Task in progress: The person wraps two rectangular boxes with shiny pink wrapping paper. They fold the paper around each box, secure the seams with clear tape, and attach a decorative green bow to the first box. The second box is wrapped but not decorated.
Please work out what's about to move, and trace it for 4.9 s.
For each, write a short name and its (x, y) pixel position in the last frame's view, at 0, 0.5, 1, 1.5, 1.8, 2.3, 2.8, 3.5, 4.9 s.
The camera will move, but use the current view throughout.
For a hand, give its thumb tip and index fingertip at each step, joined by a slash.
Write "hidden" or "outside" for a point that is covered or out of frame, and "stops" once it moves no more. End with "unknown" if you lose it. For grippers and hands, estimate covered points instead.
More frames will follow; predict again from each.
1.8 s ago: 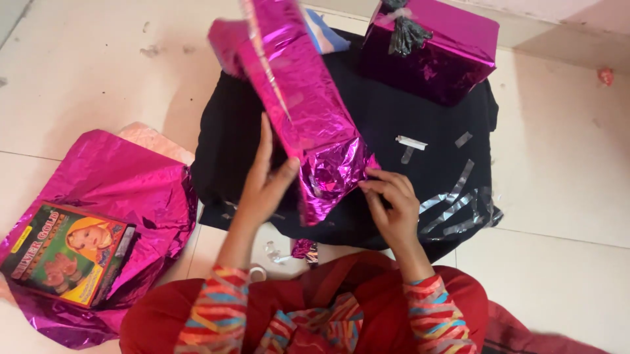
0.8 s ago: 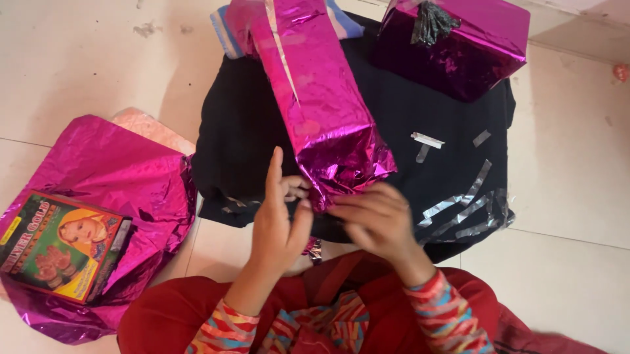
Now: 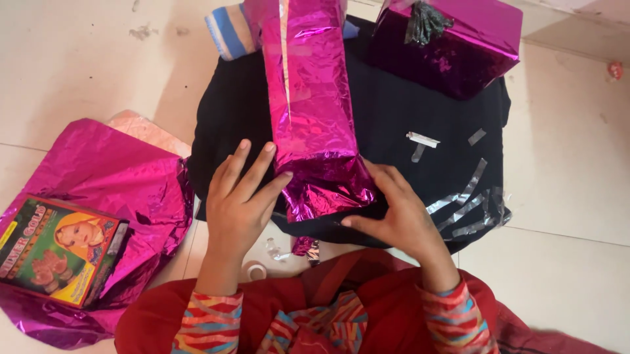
long box in shiny pink wrapping paper: (313, 98) (308, 99) (302, 100) (290, 96) (284, 100) (283, 105) (280, 103) stops
left hand: (277, 184)/(286, 174) (297, 191)/(297, 185) (297, 205)/(300, 200) (303, 190)/(299, 185) (298, 186)/(299, 182) (304, 197)/(313, 160) (307, 180)/(302, 149) (308, 177)/(301, 153) (314, 179)/(301, 156)
right hand: (351, 220)/(364, 167) (353, 180)/(370, 189) (331, 191)/(384, 124) (309, 176)/(346, 129) (336, 188)/(348, 163) (329, 187)/(336, 179) (325, 190)/(334, 178) (303, 215)/(302, 207) (314, 201)/(311, 189)

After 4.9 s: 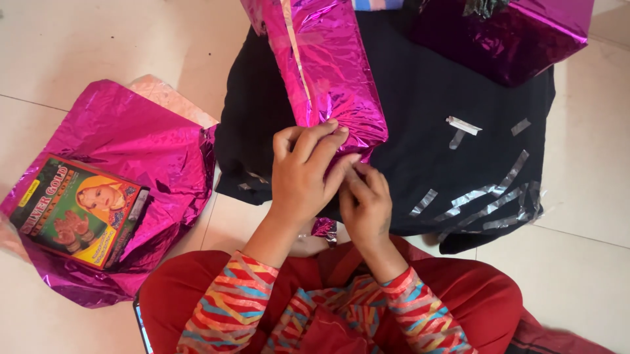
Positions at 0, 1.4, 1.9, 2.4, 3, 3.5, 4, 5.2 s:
right hand: (347, 182)/(346, 169) (333, 241)/(349, 239) (346, 191)/(358, 204) (354, 200)/(356, 183) (373, 196)/(349, 187) (364, 207)/(350, 197) (361, 199)/(349, 184) (353, 155)/(352, 155)

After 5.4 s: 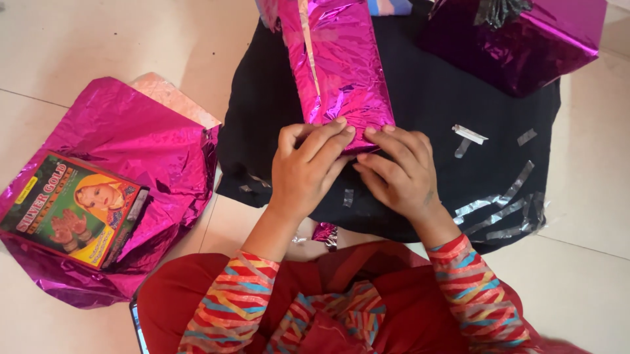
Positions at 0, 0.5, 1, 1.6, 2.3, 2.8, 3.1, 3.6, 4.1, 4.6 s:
strip of clear tape: (477, 205) (477, 205) (477, 205) (477, 205) (477, 205) (483, 201) (481, 206) (484, 212) (432, 228) hidden
left hand: (347, 158)/(351, 132) (322, 164)/(293, 94) (338, 142)/(339, 102) (334, 137)/(333, 104) (334, 137)/(333, 104) (334, 137)/(333, 104) (336, 138)/(334, 104) (336, 138)/(335, 104) (333, 137)/(333, 105) (331, 137)/(333, 104)
right hand: (359, 163)/(364, 153) (350, 145)/(351, 122) (354, 140)/(347, 121) (524, 191)/(530, 185) (505, 199)/(511, 197) (503, 200)/(515, 195) (505, 199)/(511, 200) (513, 214)/(519, 220) (442, 238)/(456, 236) (344, 158)/(340, 145)

